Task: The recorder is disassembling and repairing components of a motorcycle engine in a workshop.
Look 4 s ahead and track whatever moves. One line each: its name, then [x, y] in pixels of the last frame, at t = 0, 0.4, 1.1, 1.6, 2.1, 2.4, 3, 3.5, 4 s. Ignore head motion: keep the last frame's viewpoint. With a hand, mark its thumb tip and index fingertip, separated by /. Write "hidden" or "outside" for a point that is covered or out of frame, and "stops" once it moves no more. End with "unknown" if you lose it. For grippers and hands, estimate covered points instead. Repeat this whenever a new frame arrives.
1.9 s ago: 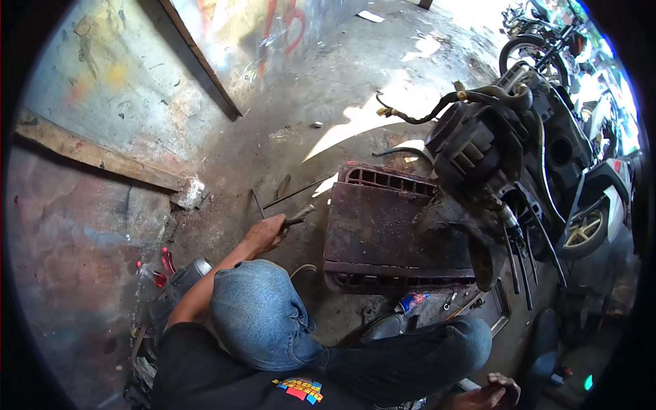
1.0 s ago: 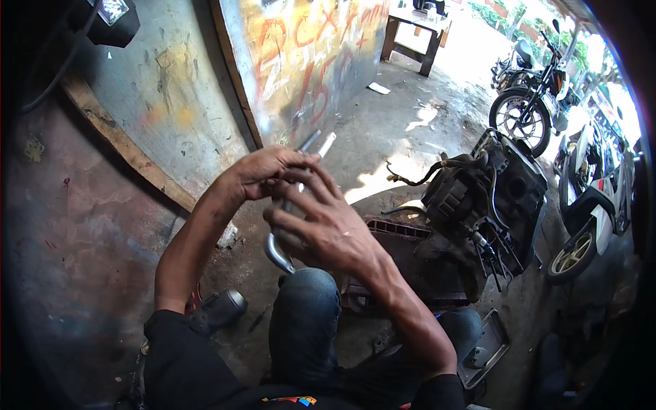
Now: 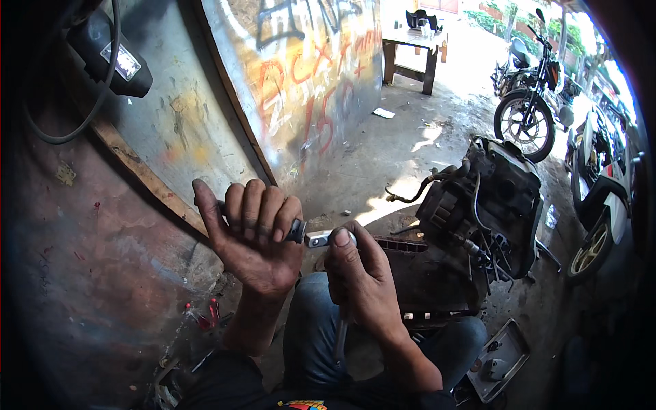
L-handle socket wrench with black extension: [300, 234] [316, 245] [299, 274] [237, 269] [218, 252] [247, 253] [328, 215] [230, 259] [231, 264]
left hand: [195, 184]/[231, 231] [203, 201]/[241, 252] [215, 229]/[239, 255] [200, 280]/[268, 268] [204, 255]/[227, 268] [229, 250]/[245, 268] [309, 202]/[303, 227] [213, 256]/[221, 264] [214, 266]/[217, 261]
right hand: [339, 233]/[326, 244] [339, 243]/[326, 257] [307, 281]/[310, 273] [231, 319]/[235, 290] [359, 289]/[352, 286] [409, 348]/[402, 347] [485, 366]/[481, 361] [299, 274]/[302, 281] [314, 261]/[320, 268]

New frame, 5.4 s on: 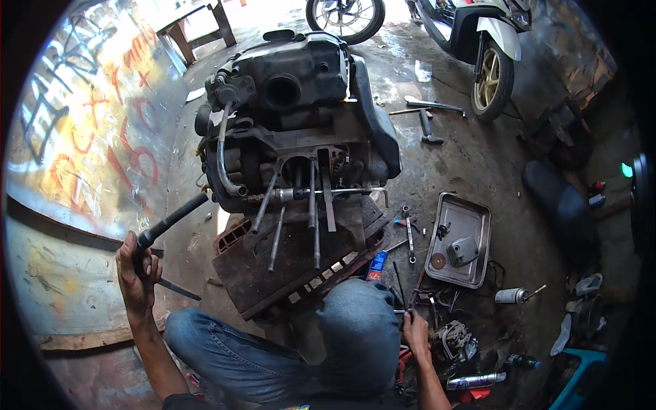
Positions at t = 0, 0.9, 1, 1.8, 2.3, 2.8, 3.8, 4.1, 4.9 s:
L-handle socket wrench with black extension: [147, 238] [182, 234] [182, 234] [182, 233] [189, 216] [198, 197] [189, 207] [203, 187] [190, 205]
T-handle socket wrench: [400, 290] hidden hidden hidden hidden hidden [389, 301] stops
blue and red sealant tube: [377, 265] [377, 265] [377, 265] [377, 265] [377, 265] [377, 265] [377, 265] [377, 265] [414, 234]
left hand: [121, 234]/[136, 255] [156, 235]/[173, 247] [157, 234]/[174, 248] [163, 226]/[173, 254] [170, 206]/[175, 232] [196, 181]/[186, 213] [189, 179]/[204, 184] [189, 182]/[198, 196] [176, 197]/[185, 200]
right hand: [407, 313]/[409, 313] [391, 190]/[385, 189] [392, 189]/[386, 192] [404, 188]/[390, 197] [400, 193]/[393, 198] [420, 184]/[418, 179] [422, 209]/[416, 202] [394, 264]/[389, 252] [416, 248]/[409, 232]

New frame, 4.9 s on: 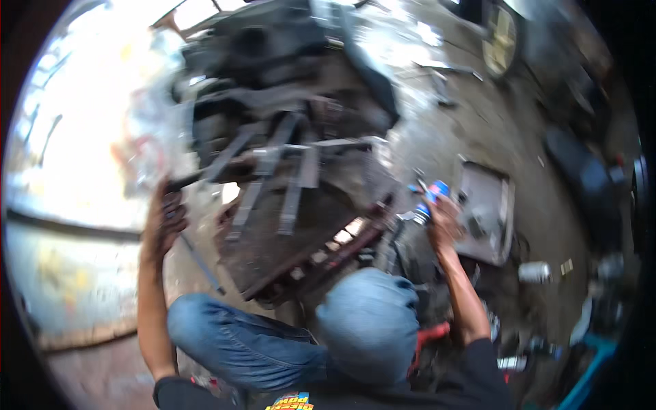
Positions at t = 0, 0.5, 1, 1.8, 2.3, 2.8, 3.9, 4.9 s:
L-handle socket wrench with black extension: [176, 186] [170, 182] [165, 167] [173, 180] [178, 180] [181, 180] [178, 194] [181, 181]
T-handle socket wrench: [405, 277] [405, 277] [405, 277] [432, 281] [424, 236] [425, 241] [434, 238] [445, 241]
long silver hex key: [354, 143] [354, 143] [354, 143] [354, 143] [354, 143] [354, 143] [373, 141] [364, 141]
blue and red sealant tube: [430, 202] [413, 199] stops
left hand: [161, 179]/[172, 181] [161, 166]/[163, 194] [156, 175]/[157, 150] [158, 166]/[165, 187] [163, 167]/[170, 189] [165, 168]/[175, 185] [154, 208]/[184, 211] [162, 193]/[183, 203]
right hand: [434, 217]/[426, 200] [446, 189]/[447, 170] [446, 273]/[450, 265] [430, 318]/[435, 315] [419, 293]/[424, 286] [411, 338]/[429, 290] [433, 313]/[426, 293] [459, 321]/[450, 319]

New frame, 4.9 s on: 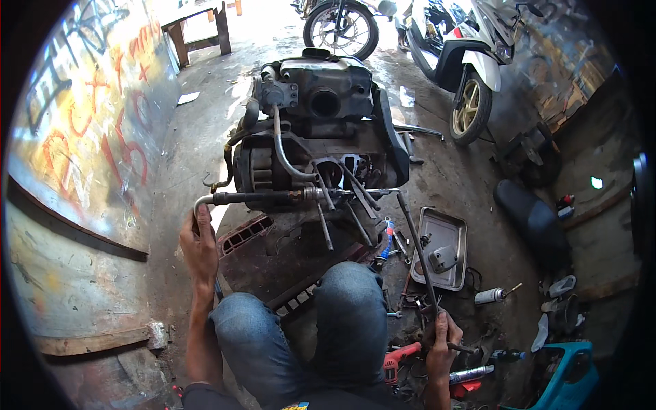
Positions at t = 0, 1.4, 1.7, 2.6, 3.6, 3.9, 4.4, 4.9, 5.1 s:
L-handle socket wrench with black extension: [217, 199] [233, 196] [232, 196] [238, 198] [236, 197] [231, 198] [233, 199] [235, 201] [238, 202]
T-handle socket wrench: [422, 264] [420, 273] [420, 272] [452, 271] [442, 281] [438, 271] [434, 264] [449, 254] [457, 250]
left hand: [199, 205]/[212, 220] [231, 180]/[222, 208] [229, 179]/[221, 209] [237, 183]/[231, 199] [230, 184]/[227, 198] [228, 184]/[222, 205] stops
right hand: [442, 314]/[433, 318] [436, 318]/[424, 329] [439, 317]/[423, 329] [477, 304]/[465, 334] [452, 349]/[447, 340] [445, 362]/[449, 349] [463, 365]/[455, 352] [523, 331]/[485, 345] [558, 300]/[501, 337]

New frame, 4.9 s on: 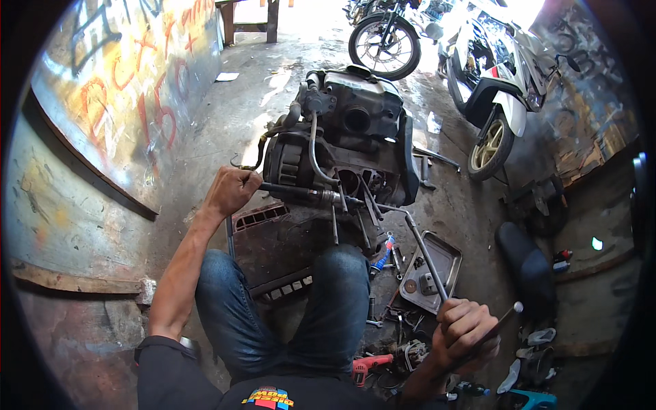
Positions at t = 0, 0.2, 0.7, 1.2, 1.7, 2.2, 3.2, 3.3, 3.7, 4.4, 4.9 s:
L-handle socket wrench with black extension: [258, 186] [261, 187] [262, 185] [258, 183] [249, 183] [229, 183] [222, 187] [223, 186] [187, 183] [193, 179] [195, 175]
T-handle socket wrench: [433, 270] [440, 268] [445, 258] [405, 306] [385, 343] [370, 314] [375, 313] [376, 313] [379, 312] [362, 328] [371, 322]
left hand: [257, 174]/[243, 181] [257, 174]/[245, 183] [258, 171]/[247, 184] [254, 169]/[242, 182] [248, 168]/[238, 187] [206, 175]/[226, 192] [200, 179]/[223, 196] [201, 182]/[223, 195] [183, 187]/[179, 175] [192, 218]/[214, 218] [195, 221]/[216, 223]
right hand: [481, 347]/[447, 356] [515, 326]/[462, 350] [533, 293]/[481, 334] [426, 385]/[407, 376] [404, 323]/[391, 339] [367, 316]/[359, 325] [347, 299]/[341, 296] [331, 297]/[322, 292] [338, 291]/[321, 293] [348, 348]/[356, 346] [349, 341]/[359, 340]

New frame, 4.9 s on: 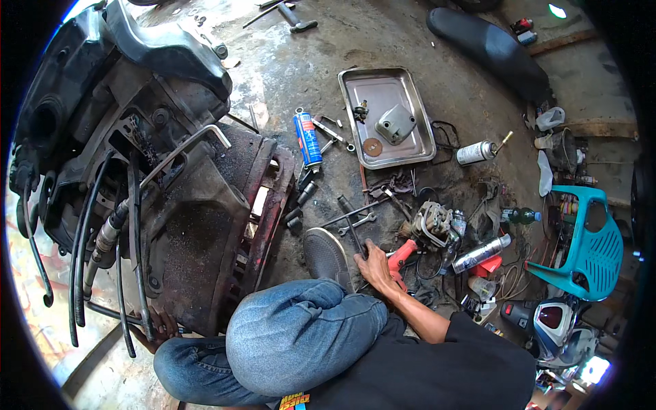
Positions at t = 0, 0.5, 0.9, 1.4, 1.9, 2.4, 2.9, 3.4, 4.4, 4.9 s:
L-handle socket wrench with black extension: [89, 299] [91, 300] [94, 299] [93, 299] [91, 298] [95, 296] [109, 279] [103, 269] [100, 270] [95, 276]
T-handle socket wrench: [356, 238] [349, 240] [343, 243] [339, 257] [339, 257] [339, 257] hidden hidden hidden hidden
dark metal socket: [306, 193] [306, 193] [306, 193] [306, 193] [306, 193] [366, 186] [367, 221] [263, 124] [227, 119] [242, 104]
left hand: [128, 323]/[139, 301] [131, 327]/[143, 307] [133, 331]/[145, 313] [133, 327]/[147, 311] [132, 323]/[148, 308] [134, 325]/[147, 310] [143, 322]/[156, 305] [129, 316]/[140, 296] [116, 301]/[130, 285] [116, 303]/[129, 288]
right hand: [357, 254]/[366, 244] [357, 254]/[364, 243] [358, 253]/[362, 241] [351, 243]/[358, 232] [323, 187]/[308, 174] [362, 194]/[372, 184] [360, 219]/[365, 209] [281, 130]/[268, 95] [241, 115]/[228, 106] [251, 103]/[243, 96]

